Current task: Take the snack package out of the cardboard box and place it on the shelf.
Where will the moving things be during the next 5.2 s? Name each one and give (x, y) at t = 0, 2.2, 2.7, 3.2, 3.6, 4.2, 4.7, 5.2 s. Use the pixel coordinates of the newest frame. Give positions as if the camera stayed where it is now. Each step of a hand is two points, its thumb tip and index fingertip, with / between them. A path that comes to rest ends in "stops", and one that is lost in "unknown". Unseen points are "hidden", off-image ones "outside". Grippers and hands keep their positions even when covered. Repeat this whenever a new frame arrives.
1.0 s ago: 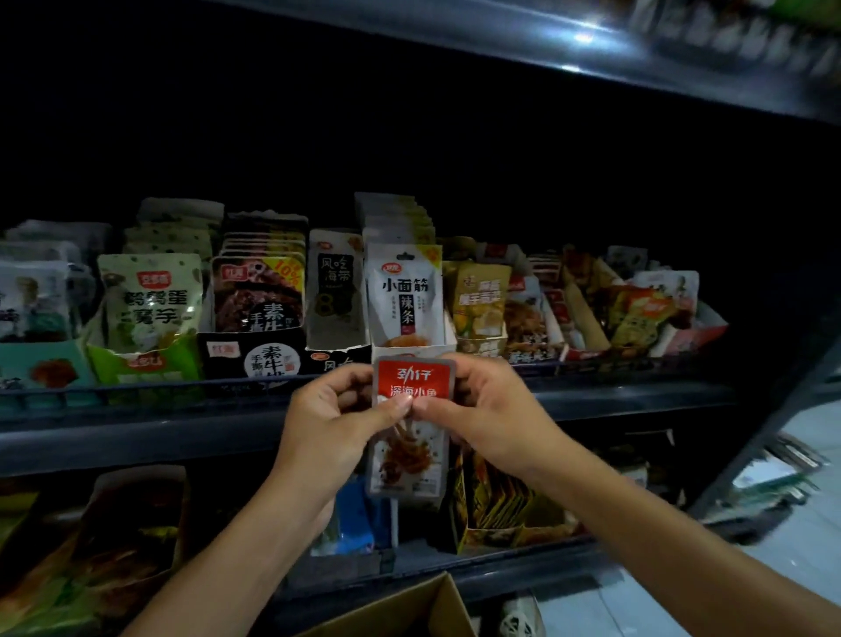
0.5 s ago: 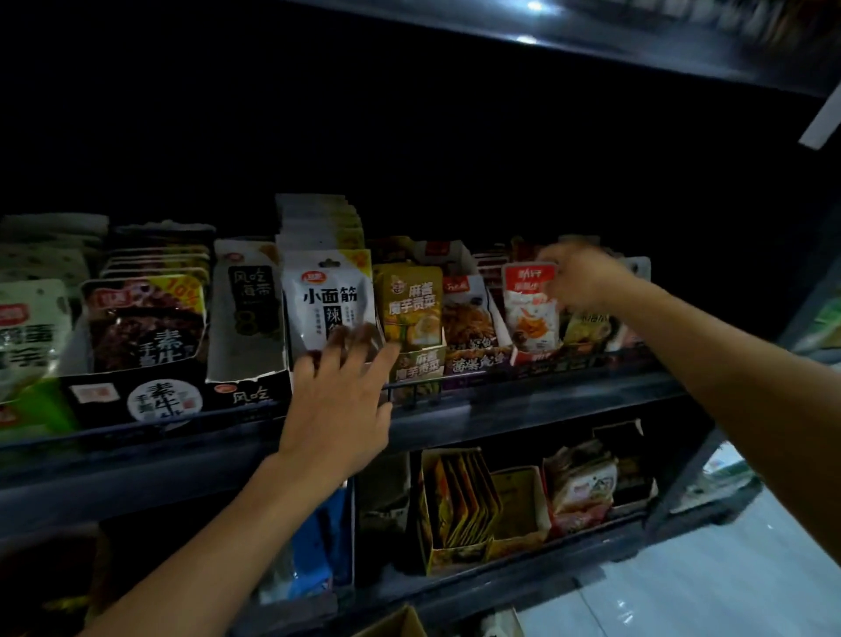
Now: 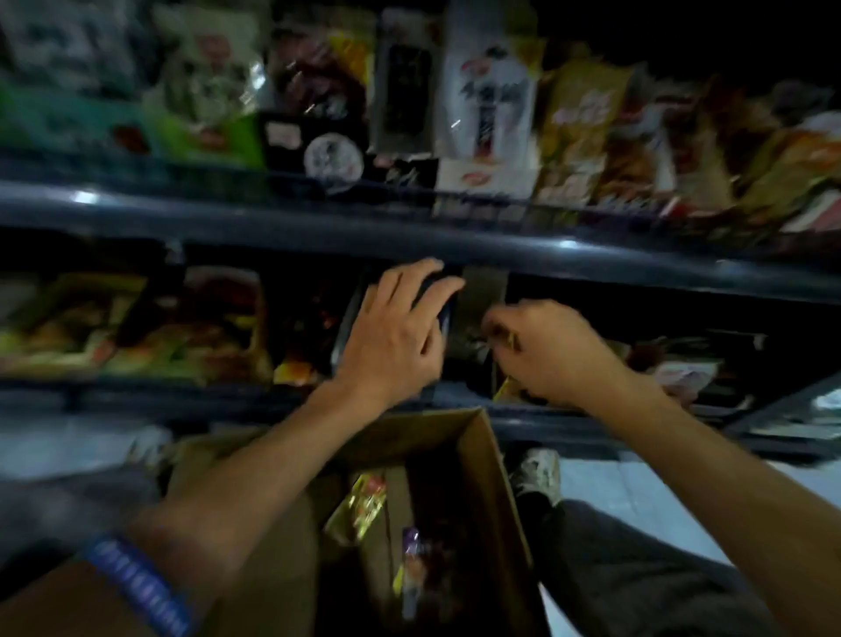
purple and white snack packet: (418, 571) (415, 565) (383, 573) (355, 580) (354, 385) (320, 296) (318, 283) (314, 252)
gold fish snack packet with orange label: (357, 508) (335, 550) (316, 589) (311, 568) (378, 449) hidden hidden hidden
yellow konjac snack packet: hidden hidden hidden hidden (457, 455) (424, 385) (438, 357) (631, 82)
yellow konjac snack packet: hidden hidden hidden hidden (424, 384) (389, 272) (342, 230) (350, 202)
left hand: (416, 340)/(431, 302) (347, 552)/(344, 532) (327, 574)/(323, 565) (314, 553)/(318, 544) (360, 399)/(387, 398) (379, 299)/(383, 297) (385, 292)/(371, 276) (394, 267)/(378, 251)
right hand: (481, 354)/(470, 349) (406, 590)/(424, 580) unknown

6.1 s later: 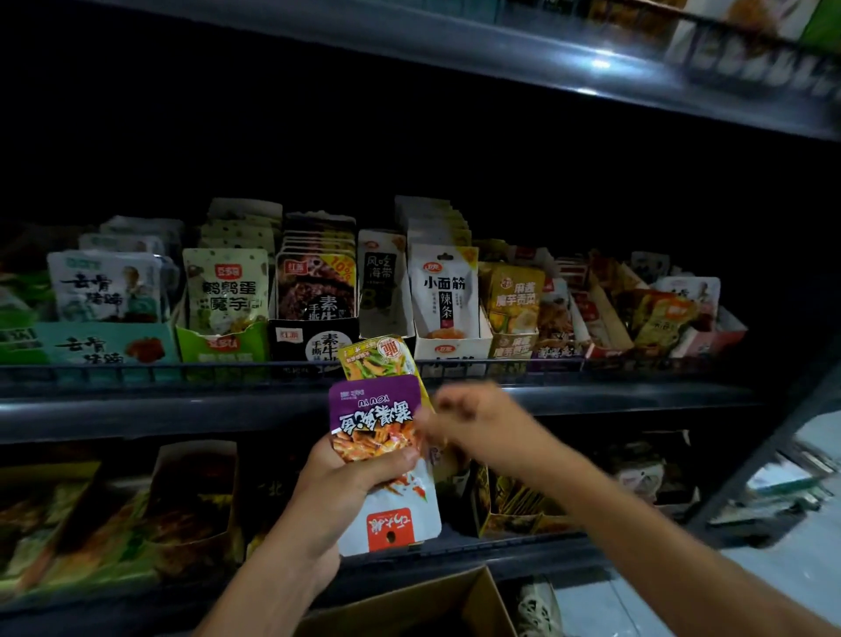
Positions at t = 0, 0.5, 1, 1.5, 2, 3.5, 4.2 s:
purple and white snack packet: (384, 462) (367, 458) (369, 464) (362, 470) (399, 437) (568, 305) (564, 305)
gold fish snack packet with orange label: hidden hidden hidden hidden (342, 458) (503, 386) (676, 325)
yellow konjac snack packet: (398, 387) (521, 303) (509, 298) (504, 301) (517, 303) stops
left hand: (419, 466)/(405, 436) (401, 448)/(391, 431) (398, 448)/(391, 434) (374, 454)/(375, 446) (377, 438)/(376, 419) (496, 381)/(494, 366) (624, 357)/(632, 341)
right hand: (418, 406)/(416, 415) (574, 290)/(555, 280) (530, 263)/(511, 255) (513, 288)/(501, 268) (402, 461)/(398, 458) (566, 328)/(571, 301) (690, 324)/(688, 312)

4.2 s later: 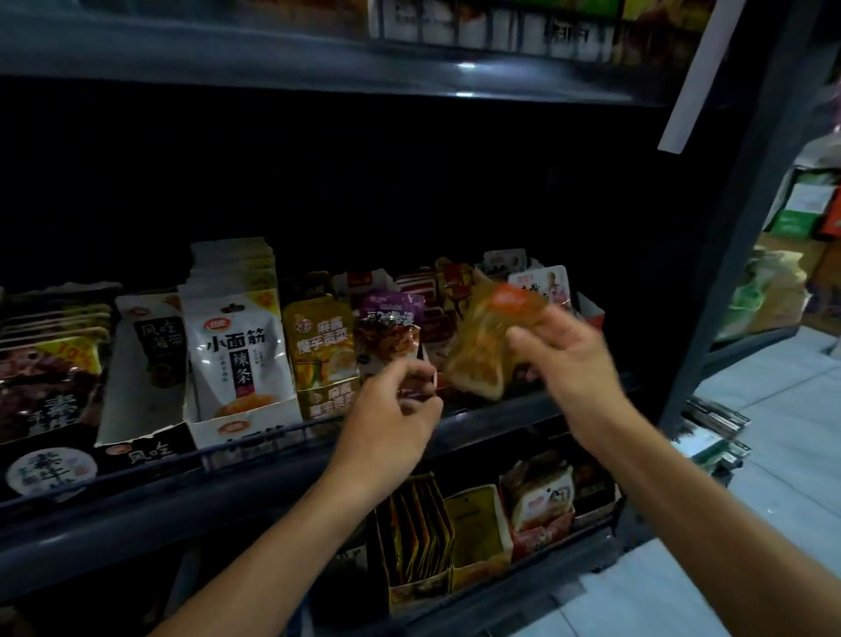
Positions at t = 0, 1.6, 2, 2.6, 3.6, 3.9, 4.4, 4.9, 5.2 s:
gold fish snack packet with orange label: (491, 338) (611, 418) (499, 566) outside outside outside outside outside outside
gold display box of fish snack packets: (468, 302) (524, 345) (524, 464) outside outside outside outside outside outside
left hand: (439, 390)/(444, 369) (527, 380)/(524, 371) (512, 578)/(510, 546) outside outside outside unknown
right hand: (506, 333)/(500, 320) (566, 330)/(542, 380) unknown

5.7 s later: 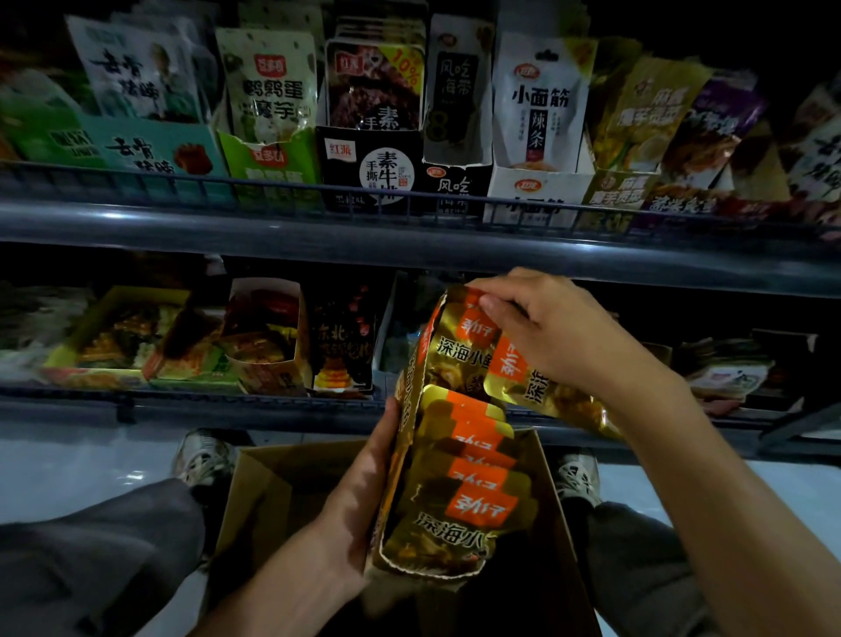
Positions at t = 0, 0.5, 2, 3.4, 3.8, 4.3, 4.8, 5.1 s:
gold fish snack packet with orange label: (548, 390) (526, 542) (421, 415) outside outside outside outside outside
gold display box of fish snack packets: (451, 440) (387, 390) (404, 387) outside outside outside outside (824, 144)
left hand: (409, 398)/(460, 431) (333, 378)/(403, 384) (355, 379)/(411, 384) (820, 180)/outside (787, 192)/(773, 150) (787, 225)/(801, 165) (744, 210)/(752, 205) (739, 206)/(754, 207)
right hand: (481, 297)/(461, 277) (417, 482)/(402, 472) (455, 293)/(451, 345) outside outside outside (807, 165)/outside (837, 167)/outside

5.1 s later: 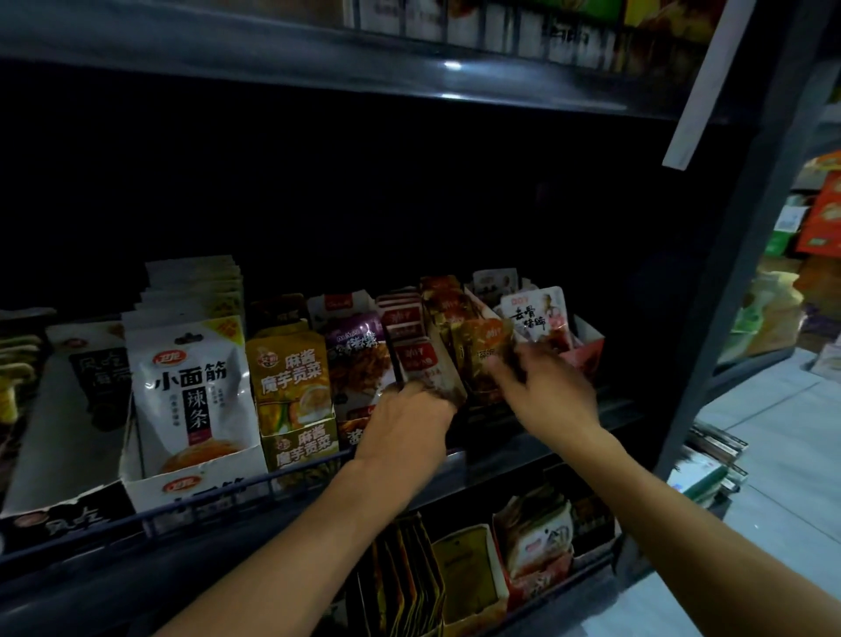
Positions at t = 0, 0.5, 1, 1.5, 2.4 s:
left hand: (428, 413)/(446, 405) (429, 413)/(450, 408) (431, 433)/(450, 389) (282, 485)/(284, 420) outside
right hand: (484, 358)/(508, 362) (545, 327)/(545, 336) (537, 313)/(545, 286) (326, 466)/(312, 419) outside

